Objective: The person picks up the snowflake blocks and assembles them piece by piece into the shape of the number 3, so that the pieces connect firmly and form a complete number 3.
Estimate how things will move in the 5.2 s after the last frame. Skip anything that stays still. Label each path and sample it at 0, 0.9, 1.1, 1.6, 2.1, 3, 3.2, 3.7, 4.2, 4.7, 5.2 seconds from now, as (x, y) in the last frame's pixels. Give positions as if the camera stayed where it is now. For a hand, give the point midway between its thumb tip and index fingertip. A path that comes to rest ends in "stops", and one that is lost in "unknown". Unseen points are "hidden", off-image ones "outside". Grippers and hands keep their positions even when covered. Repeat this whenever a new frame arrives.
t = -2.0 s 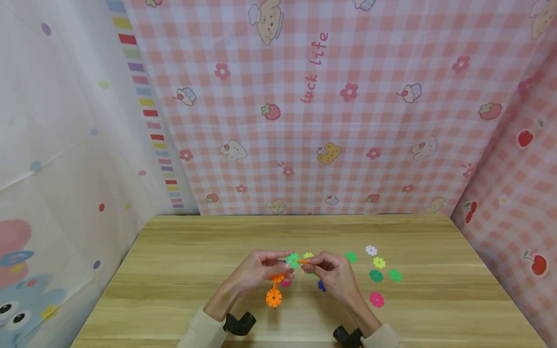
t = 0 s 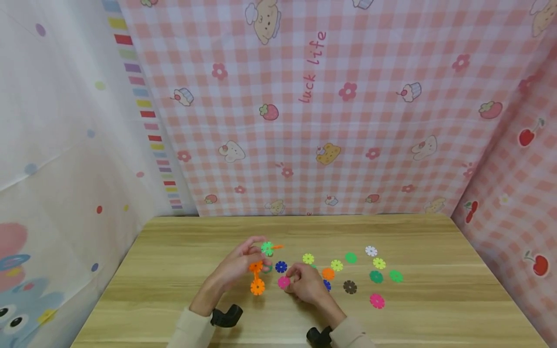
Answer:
chain of linked snowflake blocks: (257, 267) (254, 266) (255, 267) (262, 271) (266, 274) (266, 275) (267, 276) (270, 275) (272, 275) (272, 275) (267, 275)
orange snowflake block: (278, 247) (275, 247) (275, 248) (283, 252) (287, 254) (289, 256) (289, 256) (292, 257) (294, 256) (293, 256) (287, 255)
pink snowflake block: (284, 282) (282, 280) (287, 272) (298, 253) (301, 253) (300, 255) (300, 255) (301, 256) (303, 255) (303, 254) (297, 253)
left hand: (267, 243) (265, 243) (266, 244) (275, 247) (279, 249) (280, 250) (280, 250) (282, 250) (283, 249) (285, 250) (280, 251)
right hand: (283, 279) (287, 276) (291, 266) (300, 247) (302, 247) (302, 249) (302, 249) (303, 250) (304, 249) (303, 249) (300, 246)

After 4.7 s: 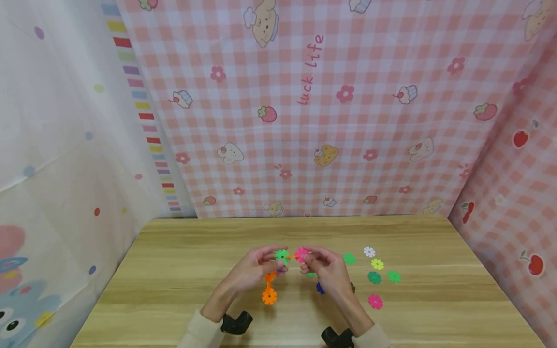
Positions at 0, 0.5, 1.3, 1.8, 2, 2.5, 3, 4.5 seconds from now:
chain of linked snowflake blocks: (271, 276) (266, 276) (245, 268) (244, 267) (244, 267) (243, 266) (243, 269) (261, 275)
orange snowflake block: (292, 257) (286, 256) (261, 247) (260, 246) (260, 246) (259, 245) (260, 248) (274, 255)
pink snowflake block: (301, 255) (295, 254) (269, 243) (269, 243) (268, 242) (267, 241) (268, 244) (280, 250)
dark green snowflake block: (266, 269) (266, 269) (266, 269) (266, 269) (264, 267) (264, 269) (264, 272) (292, 252)
left hand: (283, 251) (279, 252) (254, 244) (252, 242) (252, 242) (251, 242) (253, 244) (272, 249)
right hand: (301, 250) (298, 247) (271, 258) (265, 260) (264, 262) (263, 266) (264, 267) (294, 251)

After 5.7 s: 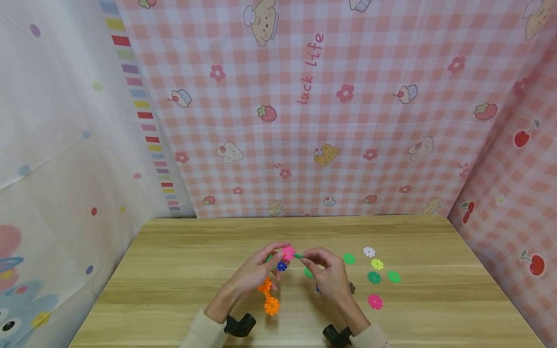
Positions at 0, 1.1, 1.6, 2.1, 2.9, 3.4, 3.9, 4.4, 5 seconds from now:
chain of linked snowflake blocks: (266, 280) (267, 282) (264, 281) (253, 276) (252, 273) (253, 272) (251, 272) (253, 274) (258, 280)
pink snowflake block: (288, 253) (289, 253) (286, 254) (269, 249) (269, 247) (268, 245) (268, 245) (263, 246) (269, 251)
dark green snowflake block: (298, 255) (298, 257) (295, 256) (280, 251) (279, 250) (280, 246) (278, 248) (274, 247) (279, 253)
blue snowflake block: (282, 266) (282, 266) (282, 266) (282, 266) (281, 265) (281, 265) (282, 267) (285, 263) (294, 255)
left hand: (285, 246) (286, 247) (284, 247) (267, 242) (266, 240) (266, 239) (265, 240) (267, 241) (273, 245)
right hand: (300, 255) (299, 256) (295, 256) (290, 257) (282, 259) (280, 262) (282, 264) (287, 258) (296, 248)

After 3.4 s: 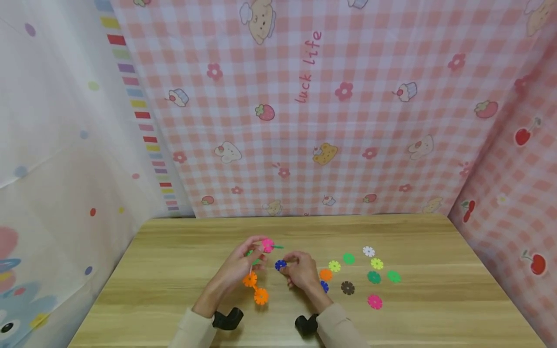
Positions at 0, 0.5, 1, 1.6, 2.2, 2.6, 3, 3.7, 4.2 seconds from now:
chain of linked snowflake blocks: (252, 273) (250, 273) (251, 275) (257, 280) (261, 282) (262, 281) stops
pink snowflake block: (267, 246) (266, 245) (262, 246) (268, 251) (274, 253) (276, 253) stops
dark green snowflake block: (278, 246) (277, 248) (273, 247) (278, 253) (286, 255) stops
blue snowflake block: (280, 265) (281, 267) (284, 263) (293, 255) (296, 255) stops
left hand: (265, 239) (264, 240) (266, 241) (272, 245) (277, 246) (279, 245) (279, 245) (283, 245) (283, 244)
right hand: (279, 262) (281, 264) (286, 258) (295, 248) (299, 248) stops

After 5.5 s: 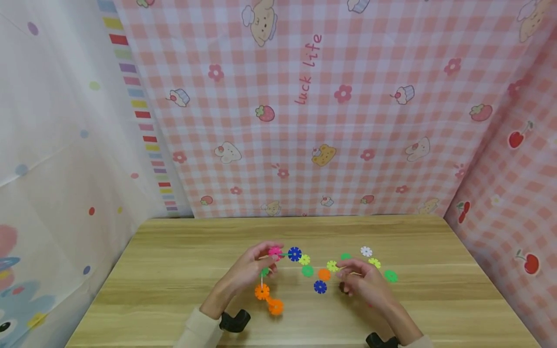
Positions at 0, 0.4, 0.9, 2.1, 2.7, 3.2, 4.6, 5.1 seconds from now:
chain of linked snowflake blocks: (264, 280) (265, 284) (262, 288) (261, 288) (264, 290) (269, 290) stops
pink snowflake block: (275, 252) (274, 256) (270, 260) (266, 260) (269, 262) (274, 272) (276, 274) (278, 275)
pink snowflake block: (372, 301) (372, 301) (372, 301) (370, 302) (326, 273) (308, 261) (301, 263) (301, 263)
left hand: (279, 247) (280, 252) (276, 254) (279, 253) (283, 251) (287, 252) (289, 255) (289, 256)
right hand: (334, 266) (357, 278) (370, 292) (367, 294) (326, 268) (308, 260) (301, 262) (300, 262)

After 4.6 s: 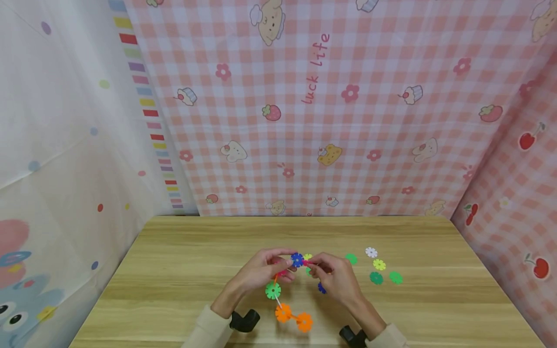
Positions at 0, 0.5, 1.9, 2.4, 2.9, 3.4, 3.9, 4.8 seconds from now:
blue snowflake block: (297, 260) (297, 260) (288, 261) (285, 260) (285, 261) (286, 259) (290, 259) (293, 259)
pink snowflake block: (306, 263) (306, 263) (298, 264) (295, 263) (295, 264) (297, 262) (300, 262) (304, 262)
brown snowflake block: (350, 288) (350, 288) (350, 288) (350, 287) (349, 288) (347, 284) (331, 270) (316, 264)
right hand: (306, 262) (305, 262) (344, 273) (345, 281) (346, 284) (345, 277) (330, 263) (315, 259)

